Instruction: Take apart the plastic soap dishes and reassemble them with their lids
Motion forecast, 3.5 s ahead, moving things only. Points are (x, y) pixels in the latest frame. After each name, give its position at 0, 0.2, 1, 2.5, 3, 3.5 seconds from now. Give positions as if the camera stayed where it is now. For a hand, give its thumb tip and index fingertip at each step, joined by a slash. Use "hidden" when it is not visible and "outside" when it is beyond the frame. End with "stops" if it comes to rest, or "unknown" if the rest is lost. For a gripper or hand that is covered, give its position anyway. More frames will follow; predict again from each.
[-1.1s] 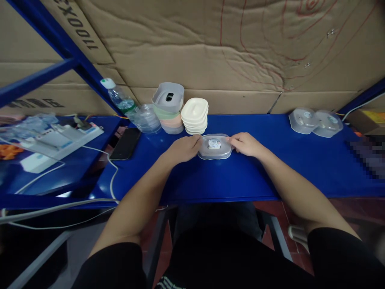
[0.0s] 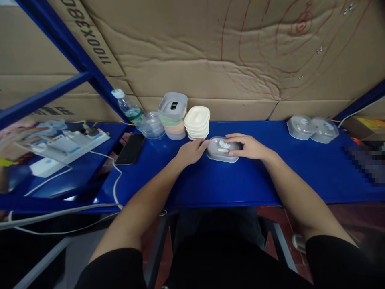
clear plastic soap dish lid: (223, 147) (249, 132) (285, 124) stops
grey soap dish base: (223, 151) (249, 136) (284, 127) stops
cream soap dish insert: (197, 117) (197, 117) (197, 117) (197, 119) (213, 121) (222, 148)
left hand: (208, 141)/(205, 145) (211, 145)/(205, 145) (212, 151)/(205, 143) (196, 133)/(196, 126) (205, 141)/(207, 136) (210, 152)/(212, 150)
right hand: (229, 154)/(223, 142) (253, 136)/(251, 128) (273, 129)/(281, 119) (251, 129)/(255, 122) (253, 124)/(253, 118) (238, 134)/(238, 132)

